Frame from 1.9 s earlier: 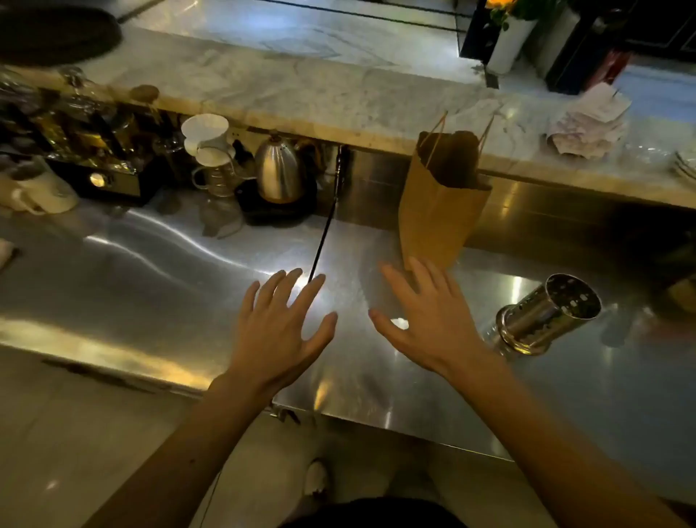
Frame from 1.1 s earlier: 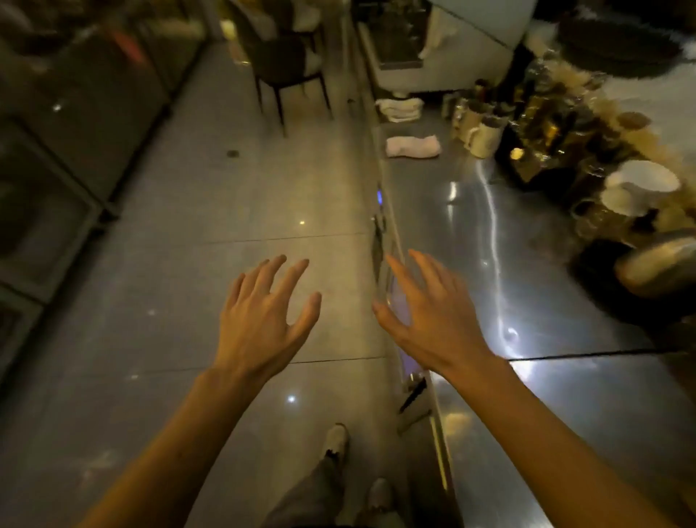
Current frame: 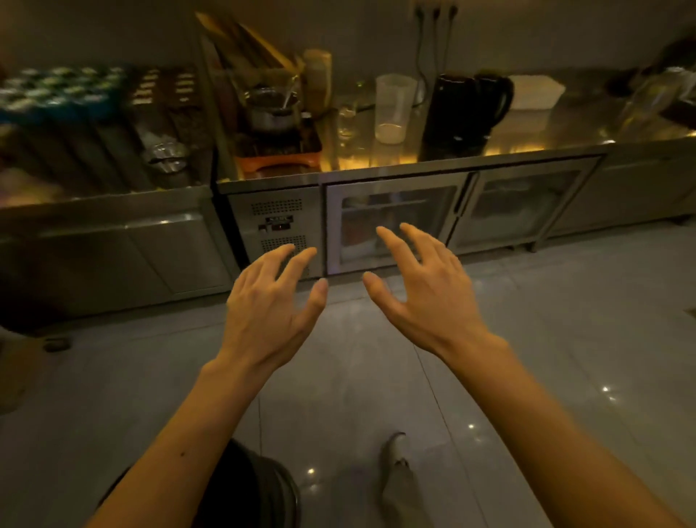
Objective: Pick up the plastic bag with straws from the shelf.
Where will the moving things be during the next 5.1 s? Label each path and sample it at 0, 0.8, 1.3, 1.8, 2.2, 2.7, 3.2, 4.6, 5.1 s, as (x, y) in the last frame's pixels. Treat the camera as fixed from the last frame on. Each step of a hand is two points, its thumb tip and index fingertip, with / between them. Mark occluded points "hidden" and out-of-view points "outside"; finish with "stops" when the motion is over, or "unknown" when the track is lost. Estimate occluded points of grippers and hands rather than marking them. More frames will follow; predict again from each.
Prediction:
clear plastic bag of black straws: hidden outside outside outside outside outside outside outside (151, 33)
left hand: (317, 275)/(307, 247) (174, 119)/(153, 111) (6, 47)/outside outside outside outside outside outside (119, 61)/(134, 60)
right hand: (367, 271)/(381, 223) (202, 106)/(197, 75) (38, 41)/(28, 7) outside outside outside outside outside (133, 44)/(153, 38)

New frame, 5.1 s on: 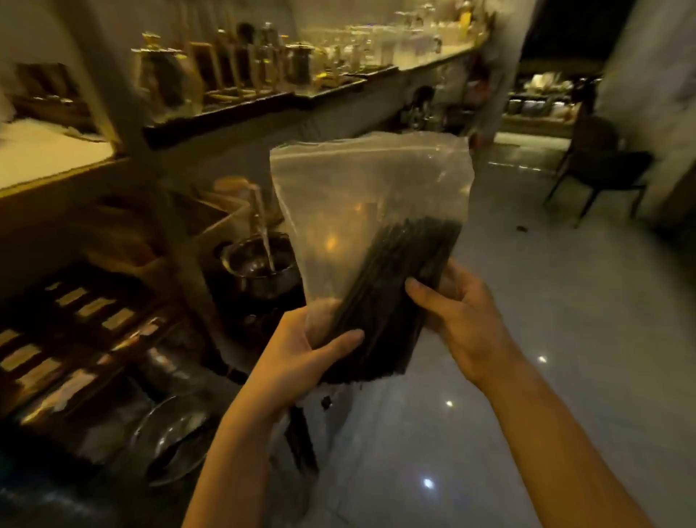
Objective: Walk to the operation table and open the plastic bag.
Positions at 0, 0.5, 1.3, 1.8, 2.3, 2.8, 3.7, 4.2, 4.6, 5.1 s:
clear plastic bag of black straws: (372, 256) (660, 279) outside outside outside hidden hidden hidden hidden hidden
left hand: (361, 333)/(363, 312) (625, 320)/(633, 316) outside outside outside outside unknown
right hand: (409, 287)/(404, 261) outside outside outside outside unknown

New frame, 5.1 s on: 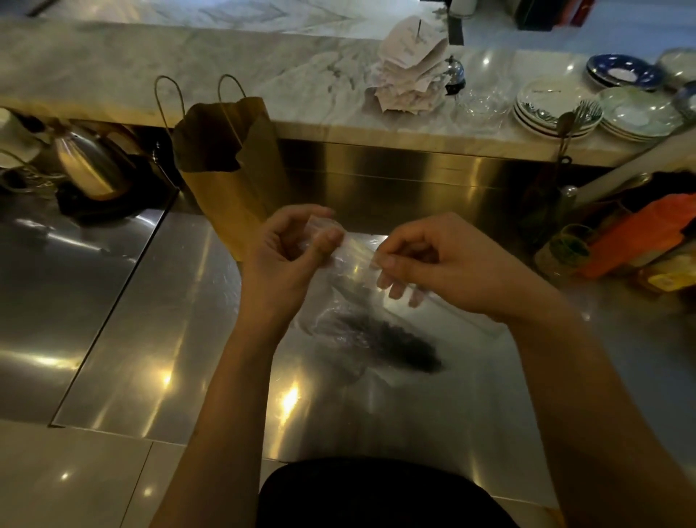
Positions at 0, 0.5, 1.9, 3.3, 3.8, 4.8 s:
clear plastic bag of black straws: (378, 316) (356, 351) (346, 340) (340, 340) (340, 346) (341, 287)
left hand: (337, 232)/(326, 215) (322, 276)/(329, 292) (296, 282)/(277, 249) (277, 317)/(305, 320) (291, 380)/(310, 309) (314, 370)/(298, 291)
right hand: (384, 264)/(373, 266) (334, 309)/(342, 307) (324, 288)/(325, 292) (385, 311)/(360, 307) (382, 370)/(354, 296) (397, 243)/(369, 216)

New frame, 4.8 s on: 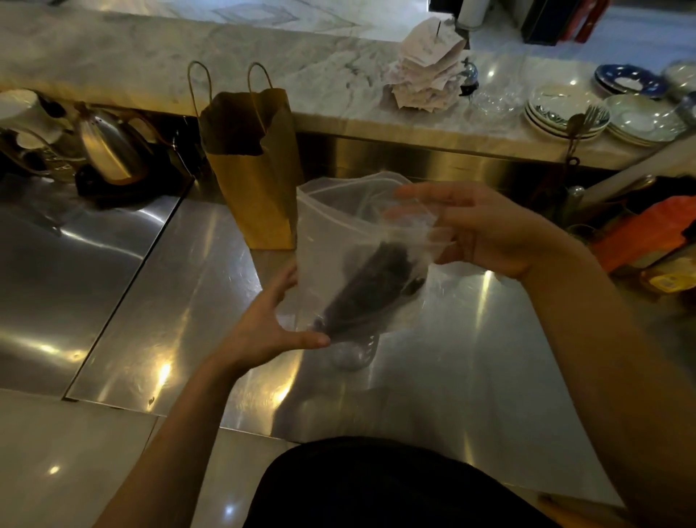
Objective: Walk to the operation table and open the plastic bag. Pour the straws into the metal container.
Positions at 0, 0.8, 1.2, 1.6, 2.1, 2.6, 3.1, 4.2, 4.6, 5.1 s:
clear plastic bag of black straws: (364, 261) (356, 180) (398, 175) (408, 181) (363, 191) (343, 170) (333, 159) (343, 206) (377, 211) (383, 217)
left hand: (336, 338)/(319, 268) (360, 254)/(354, 259) (427, 307)/(396, 228) (378, 269)/(346, 226) (349, 274)/(349, 250) (347, 258)/(342, 242) (351, 258)/(357, 239) (328, 227)/(354, 213) (374, 256)/(363, 231) (364, 254)/(369, 240)
right hand: (421, 219)/(394, 195) (380, 235)/(394, 215) (403, 220)/(413, 198) (447, 197)/(426, 192) (440, 238)/(434, 229) (446, 244)/(442, 226) (432, 208)/(424, 202) (445, 237)/(433, 225) (424, 187)/(416, 190) (432, 197)/(426, 193)

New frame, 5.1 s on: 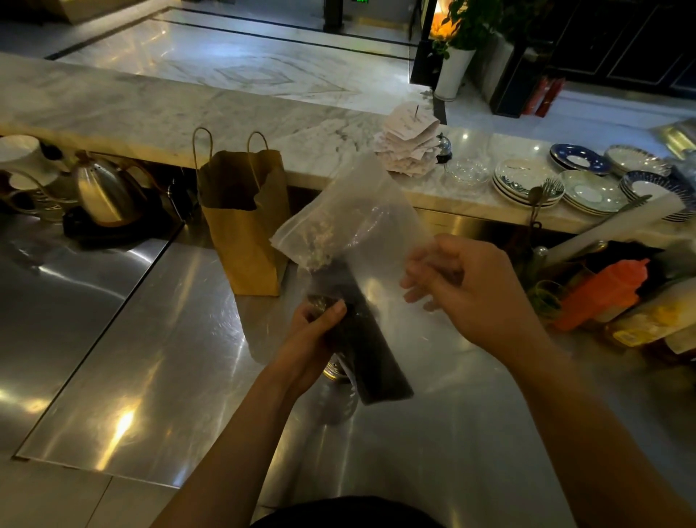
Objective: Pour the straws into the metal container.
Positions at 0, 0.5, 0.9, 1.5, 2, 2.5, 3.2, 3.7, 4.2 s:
clear plastic bag of black straws: (368, 278) (387, 280) (397, 289) (403, 294) (402, 295) (404, 279) (416, 317) (438, 316) (448, 306)
left hand: (349, 311)/(353, 296) (345, 296)/(327, 243) (301, 260)/(317, 249) (316, 294)/(320, 281) (305, 286)/(315, 273) (362, 306)/(361, 286) (394, 334)/(394, 327) (410, 324)/(416, 325) (406, 327)/(416, 325)
right hand: (411, 264)/(405, 260) (444, 277)/(436, 280) (456, 286)/(447, 286) (464, 290)/(454, 288) (467, 297)/(458, 299) (469, 291)/(454, 287) (531, 325)/(509, 317) (446, 395)/(451, 358) (470, 378)/(468, 343)

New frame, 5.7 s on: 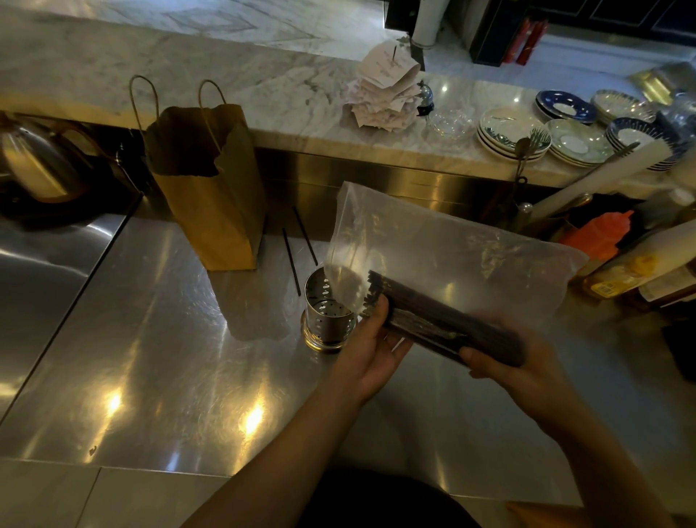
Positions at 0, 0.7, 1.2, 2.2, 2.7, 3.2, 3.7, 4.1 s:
clear plastic bag of black straws: (440, 278) (443, 259) (459, 264) (418, 238) (417, 232) (412, 221) (403, 224) (392, 223)
left hand: (390, 303)/(402, 302) (403, 295)/(417, 292) (416, 307)/(435, 304) (390, 290)/(409, 285) (390, 289)/(413, 285) (384, 283)/(410, 280) stops
right hand: (464, 357)/(464, 324) (487, 323)/(478, 289) (508, 329)/(501, 296) (468, 289)/(457, 265) (468, 286)/(453, 261) (460, 278)/(447, 249) (452, 277)/(440, 243) (445, 272)/(436, 238)

